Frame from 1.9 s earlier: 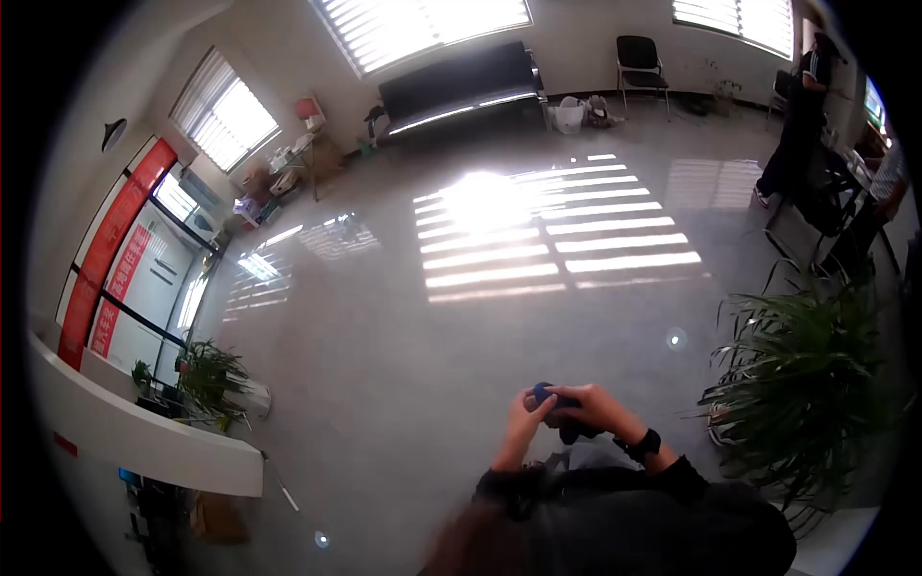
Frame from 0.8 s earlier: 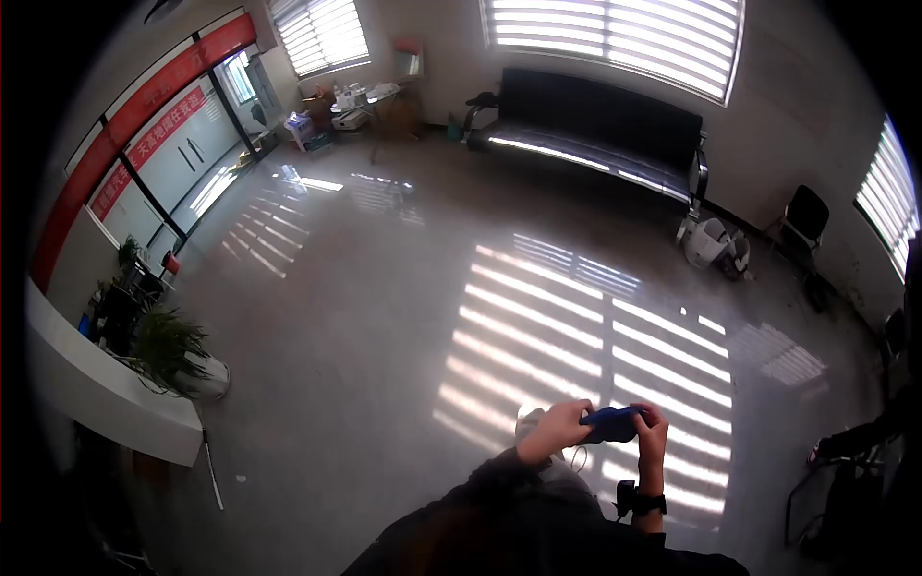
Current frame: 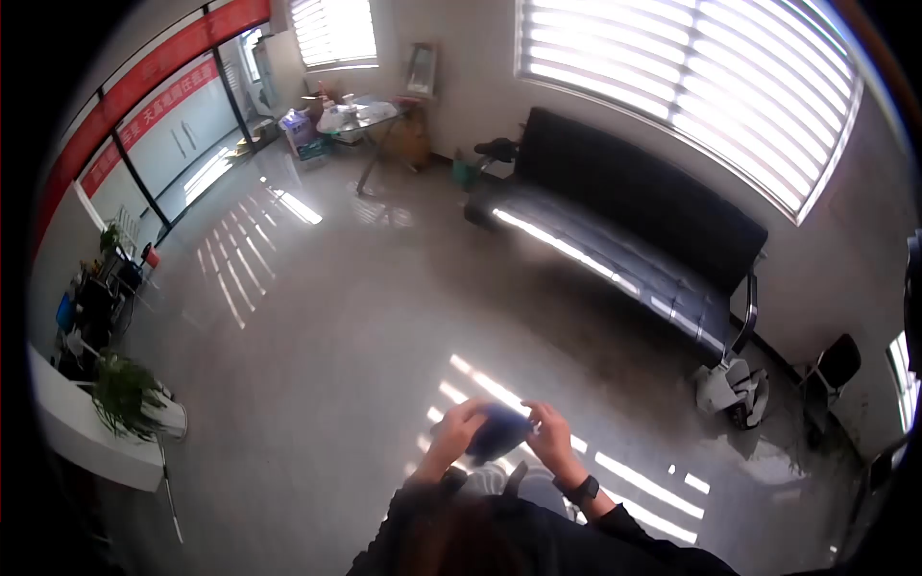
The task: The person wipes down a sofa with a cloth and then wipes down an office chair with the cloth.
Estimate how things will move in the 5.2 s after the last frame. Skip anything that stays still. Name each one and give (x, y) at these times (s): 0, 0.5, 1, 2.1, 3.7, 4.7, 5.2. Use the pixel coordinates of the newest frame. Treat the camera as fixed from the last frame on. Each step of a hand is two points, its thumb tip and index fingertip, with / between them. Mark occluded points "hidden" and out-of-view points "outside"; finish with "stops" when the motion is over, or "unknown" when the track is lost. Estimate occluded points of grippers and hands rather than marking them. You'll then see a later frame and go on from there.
blue cloth: (498, 431) (584, 242) (546, 185) (550, 202) (521, 195) (564, 224) (526, 196)
left hand: (485, 411)/(496, 405) (548, 206)/(553, 209) (504, 159)/(504, 160) (515, 195)/(521, 191) (513, 201)/(512, 195) (558, 220)/(566, 218) (509, 201)/(513, 199)
right hand: (527, 423)/(526, 401) (617, 275)/(615, 260) (588, 212)/(585, 207) (553, 212)/(556, 214) (528, 194)/(528, 189) (575, 230)/(584, 233) (518, 192)/(522, 191)

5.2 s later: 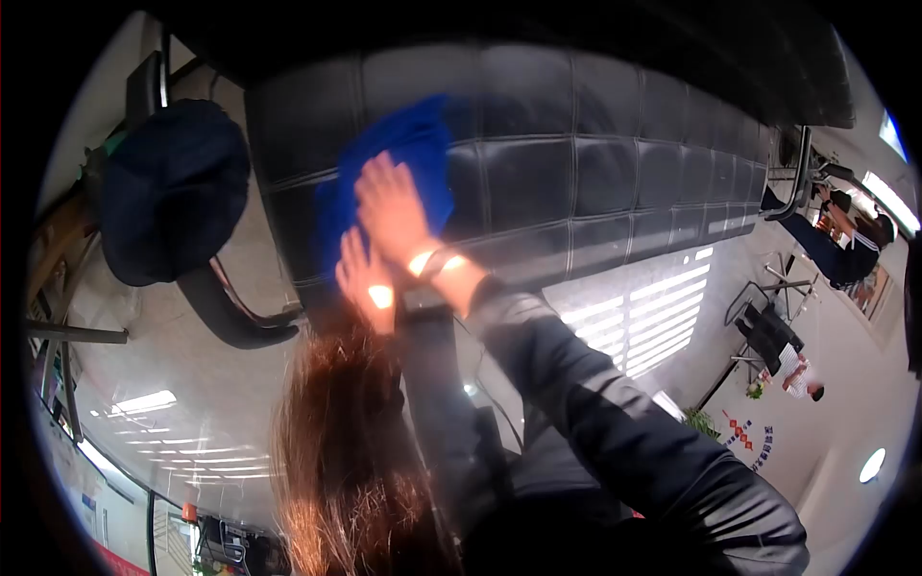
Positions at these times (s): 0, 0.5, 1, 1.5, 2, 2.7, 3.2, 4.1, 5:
blue cloth: (392, 176) (338, 231) (556, 157) (690, 199) (601, 176) (304, 258) (305, 274) (364, 241) (484, 266)
left hand: (384, 257)/(375, 231) (400, 288)/(378, 270) (574, 197)/(563, 176) (690, 222)/(692, 213) (581, 223)/(574, 186) (367, 335)/(334, 319) (357, 280)/(326, 252) (401, 285)/(377, 267) (522, 309)/(525, 282)
right hand: (366, 205)/(365, 176) (349, 263)/(321, 242) (590, 152)/(583, 128) (699, 212)/(712, 199) (583, 164)/(599, 139) (315, 309)/(285, 297) (306, 231)/(267, 234) (399, 268)/(376, 245) (543, 291)/(525, 270)

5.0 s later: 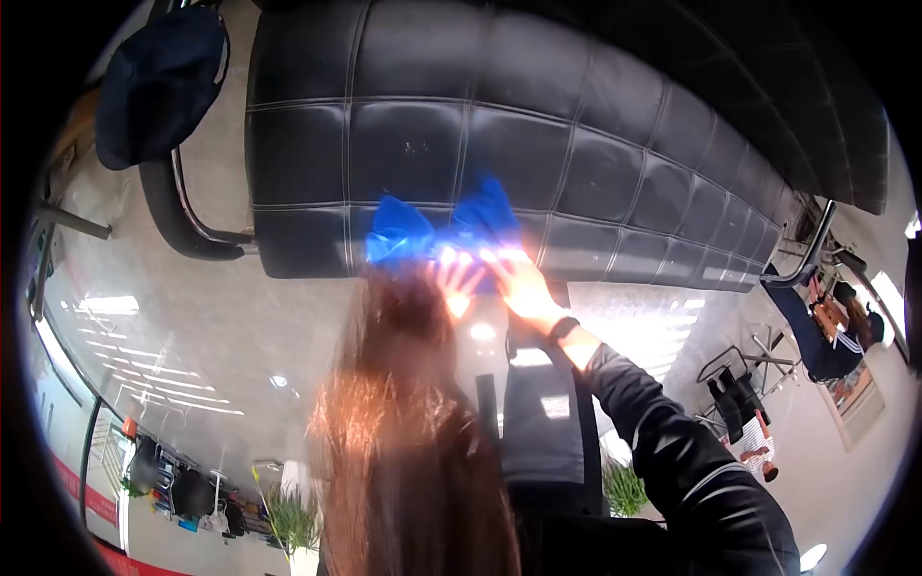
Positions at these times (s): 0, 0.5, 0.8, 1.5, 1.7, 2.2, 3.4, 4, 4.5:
blue cloth: (444, 235) (399, 237) (281, 246) (470, 231) (560, 254) (603, 244) (453, 64) (684, 159) (674, 118)
left hand: (473, 292)/(483, 264) (405, 278)/(422, 256) (296, 279)/(301, 257) (491, 271)/(512, 248) (574, 287)/(598, 271) (578, 265)/(593, 244) (463, 87)/(471, 56) (702, 213)/(713, 207) (657, 109)/(678, 94)
right hand: (501, 278)/(486, 250) (451, 270)/(429, 245) (322, 269)/(290, 247) (525, 243)/(516, 228) (605, 267)/(603, 256) (611, 263)/(621, 242) (493, 40)/(492, 9) (716, 206)/(734, 187) (684, 114)/(706, 116)

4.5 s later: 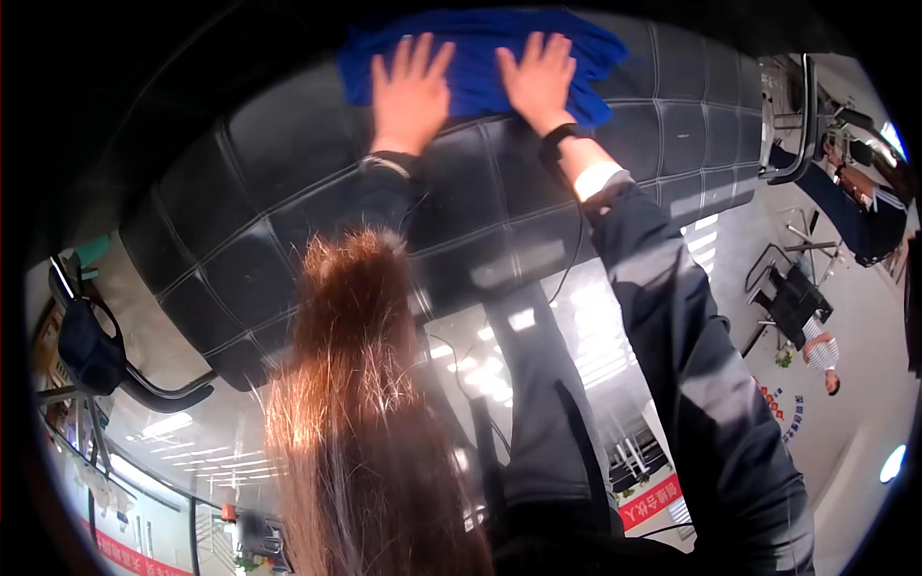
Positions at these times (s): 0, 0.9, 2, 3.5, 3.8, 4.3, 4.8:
blue cloth: (480, 63) (282, 236) (322, 259) (381, 171) (379, 159) (391, 158) (470, 201)
left hand: (440, 74)/(452, 37) (369, 300)/(357, 282) (259, 321)/(249, 306) (204, 189)/(184, 181) (350, 155)/(328, 120) (355, 168)/(337, 136) (436, 214)/(424, 183)
right hand: (496, 48)/(538, 26) (325, 233)/(302, 209) (452, 237)/(440, 222) (518, 97)/(525, 72) (390, 149)/(395, 106) (409, 159)/(400, 120) (493, 204)/(480, 174)

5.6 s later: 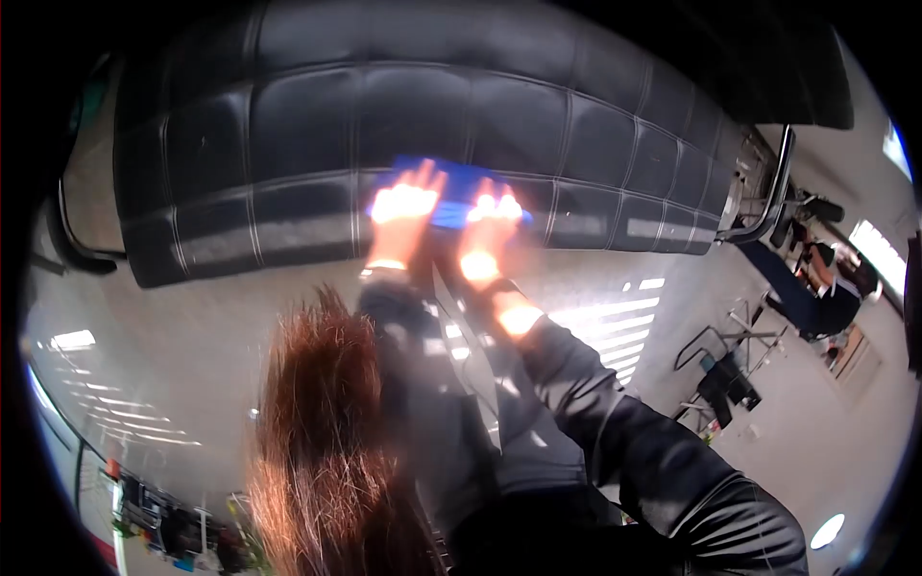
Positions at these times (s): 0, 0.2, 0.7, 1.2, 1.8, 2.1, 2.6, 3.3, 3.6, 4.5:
blue cloth: (449, 194) (311, 209) (354, 221) (632, 212) (571, 210) (399, 239) (410, 232) (686, 184) (694, 186) (304, 45)
left hand: (422, 196)/(437, 169) (277, 219)/(283, 183) (345, 223)/(319, 197) (634, 212)/(632, 192) (564, 209)/(563, 198) (375, 255)/(384, 222) (386, 255)/(379, 215) (661, 186)/(681, 173) (682, 192)/(693, 177) (259, 112)/(267, 64)
right hand: (479, 196)/(487, 179) (334, 204)/(325, 171) (389, 207)/(363, 194) (654, 213)/(648, 195) (584, 227)/(589, 204) (430, 248)/(421, 220) (445, 235)/(426, 213) (690, 194)/(698, 178) (694, 194)/(706, 190) (317, 33)/(320, 1)

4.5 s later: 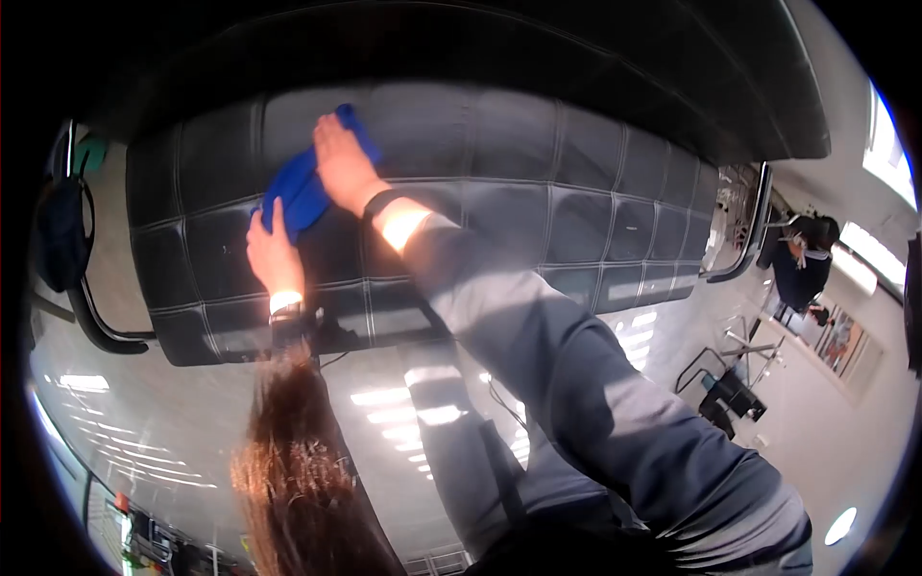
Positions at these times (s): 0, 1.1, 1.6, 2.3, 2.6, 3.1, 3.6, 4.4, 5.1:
blue cloth: (310, 180) (633, 150) (682, 226) (484, 175) (372, 207) (438, 214) (638, 233) (521, 232) (390, 313)
left hand: (278, 236)/(277, 192) (617, 162)/(627, 137) (674, 228)/(682, 216) (437, 190)/(459, 162) (336, 252)/(345, 212) (439, 255)/(416, 240) (633, 259)/(635, 236) (493, 258)/(509, 230) (407, 345)/(389, 328)
right hand: (318, 158)/(315, 123) (655, 160)/(651, 144) (691, 237)/(703, 229) (495, 173)/(529, 150) (381, 206)/(397, 165) (450, 219)/(440, 196) (644, 234)/(641, 220) (536, 224)/(556, 197) (403, 322)/(388, 304)

